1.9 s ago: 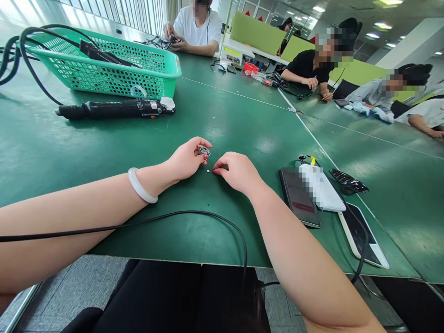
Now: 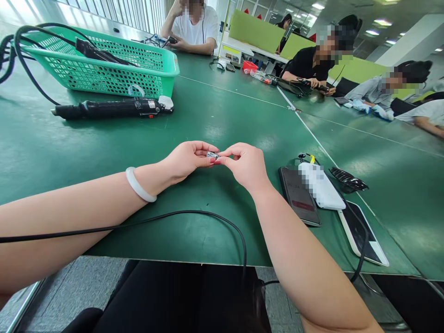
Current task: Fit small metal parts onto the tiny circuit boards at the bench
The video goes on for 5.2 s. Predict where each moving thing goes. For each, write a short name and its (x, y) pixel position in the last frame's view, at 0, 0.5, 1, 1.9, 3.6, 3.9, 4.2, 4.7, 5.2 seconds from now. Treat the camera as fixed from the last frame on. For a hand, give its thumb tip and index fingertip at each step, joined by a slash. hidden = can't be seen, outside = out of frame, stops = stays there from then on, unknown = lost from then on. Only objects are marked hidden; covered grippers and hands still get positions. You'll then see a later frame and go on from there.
tiny circuit board: hidden hidden hidden hidden (68, 151) (124, 151) (210, 150) (203, 148) (205, 153)
left hand: (218, 161)/(218, 152) (217, 164)/(220, 148) (214, 164)/(215, 145) (208, 157)/(214, 153) (82, 152)/(87, 142) (132, 155)/(137, 153) (214, 148)/(221, 149) (205, 144)/(211, 138) (208, 160)/(214, 147)
right hand: (216, 156)/(217, 158) (218, 159)/(217, 155) (219, 159)/(217, 154) (206, 162)/(207, 161) (220, 155)/(217, 155) (219, 156)/(215, 156) (224, 157)/(219, 157) (216, 168)/(209, 166) (213, 167)/(212, 165)

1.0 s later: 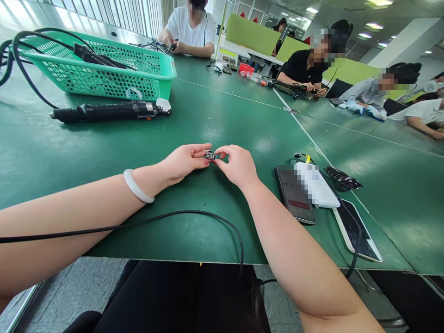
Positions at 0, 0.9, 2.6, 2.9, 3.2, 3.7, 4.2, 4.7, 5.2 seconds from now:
tiny circuit board: hidden hidden (67, 154) (122, 154) (207, 152) (200, 149) (203, 154) (208, 158) (209, 159)
left hand: (211, 165)/(212, 146) (205, 158)/(211, 155) (81, 155)/(86, 145) (130, 157)/(135, 155) (211, 149)/(217, 150) (202, 145)/(208, 140) (205, 161)/(211, 149) (214, 168)/(219, 152) (211, 163)/(219, 154)
right hand: (216, 160)/(214, 156) (204, 163)/(205, 162) (217, 156)/(214, 156) (216, 157)/(213, 157) (220, 158)/(217, 159) (213, 169)/(207, 166) (210, 168)/(209, 166) (213, 159)/(212, 160) (215, 156)/(212, 162)

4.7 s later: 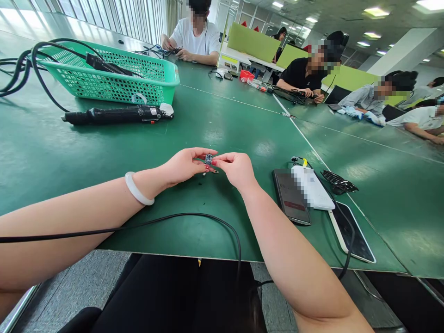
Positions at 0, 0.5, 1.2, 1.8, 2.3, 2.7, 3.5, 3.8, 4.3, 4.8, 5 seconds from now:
tiny circuit board: (208, 160) (209, 161) (209, 165) (206, 157) (198, 155) (207, 160) (205, 154) (205, 157) (205, 158) (205, 161) (205, 162)
left hand: (213, 169)/(219, 154) (210, 165)/(218, 156) (209, 164)/(221, 157) (204, 160)/(213, 154) (200, 158)/(205, 152) (210, 162)/(210, 157) (201, 156)/(205, 151) (204, 159)/(206, 153) (204, 161)/(206, 153) (206, 166)/(206, 157) (207, 164)/(208, 158)
right hand: (213, 161)/(211, 162) (215, 158)/(212, 164) (212, 157)/(215, 169) (210, 158)/(214, 167) (207, 171)/(205, 175) (211, 159)/(210, 162) (217, 162)/(216, 160) (215, 170)/(216, 173) (218, 168)/(212, 166) (216, 170)/(214, 172) (216, 167)/(213, 172)

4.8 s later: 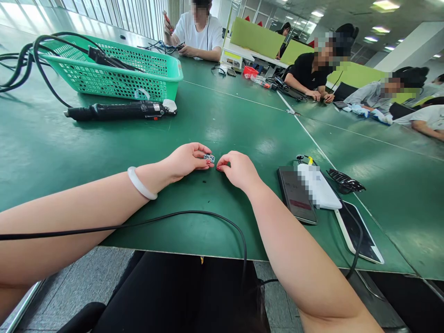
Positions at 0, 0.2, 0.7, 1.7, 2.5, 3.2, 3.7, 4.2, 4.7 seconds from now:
left hand: (210, 163)/(210, 154) (211, 161)/(212, 155) (215, 159)/(218, 159) (207, 154)/(207, 148) (215, 158)/(216, 159) (212, 153)/(214, 153) (211, 154)/(211, 150) (212, 154)/(210, 149) (211, 157)/(212, 149)
right hand: (220, 167)/(218, 170) (220, 165)/(217, 169) (221, 155)/(216, 161) (212, 164)/(212, 165) (219, 157)/(214, 161) (215, 157)/(209, 158) (214, 154)/(211, 157) (217, 151)/(214, 156) (219, 153)/(220, 154)

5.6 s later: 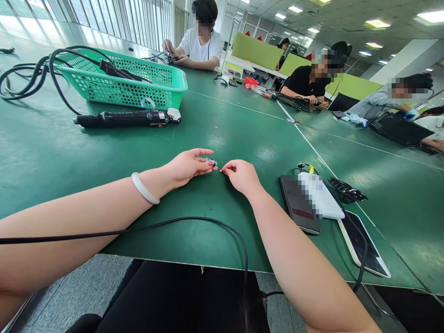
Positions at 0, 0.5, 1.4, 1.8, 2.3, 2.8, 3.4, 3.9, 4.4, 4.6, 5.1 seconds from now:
tiny circuit board: (211, 162) (211, 162) (213, 166) (212, 168) (214, 168) (221, 160) (218, 162) (197, 160) (98, 159) (101, 160) hidden
left hand: (213, 166)/(213, 153) (214, 165)/(214, 154) (216, 173)/(217, 163) (216, 176)/(218, 166) (217, 176)/(218, 165) (216, 174)/(216, 155) (218, 164)/(218, 155) (199, 159)/(203, 156) (101, 160)/(101, 157) (104, 163)/(105, 160) (106, 164)/(116, 157)
right hand: (225, 170)/(222, 172) (227, 170)/(223, 174) (225, 164)/(222, 167) (220, 167)/(217, 170) (219, 172)/(218, 165) (224, 165)/(223, 160) (221, 165)/(220, 162) (216, 166)/(217, 162) (221, 163)/(220, 161) stops

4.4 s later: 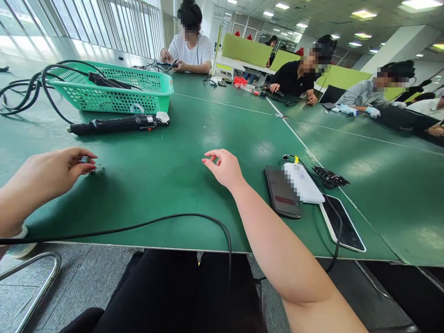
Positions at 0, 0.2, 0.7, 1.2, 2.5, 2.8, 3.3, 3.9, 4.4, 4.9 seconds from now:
tiny circuit board: hidden hidden (99, 168) hidden (195, 161) (197, 164) (197, 162) (199, 162) (197, 163) (193, 159)
left hand: (94, 163)/(94, 161) (97, 166)/(98, 164) (98, 167)/(108, 161) (149, 158)/(151, 158) (195, 157)/(200, 156) (200, 165)/(206, 160) (203, 163)/(207, 160) (202, 169)/(211, 158) (203, 170)/(212, 158) (195, 161)/(201, 156)
right hand: (204, 159)/(204, 157) (205, 160)/(205, 158) (205, 162)/(204, 160) (205, 163)/(203, 160) (208, 166)/(205, 169) (204, 163)/(199, 162) (202, 159)/(200, 165) (204, 158)/(203, 164) (200, 159)/(202, 166) (210, 167)/(207, 169)

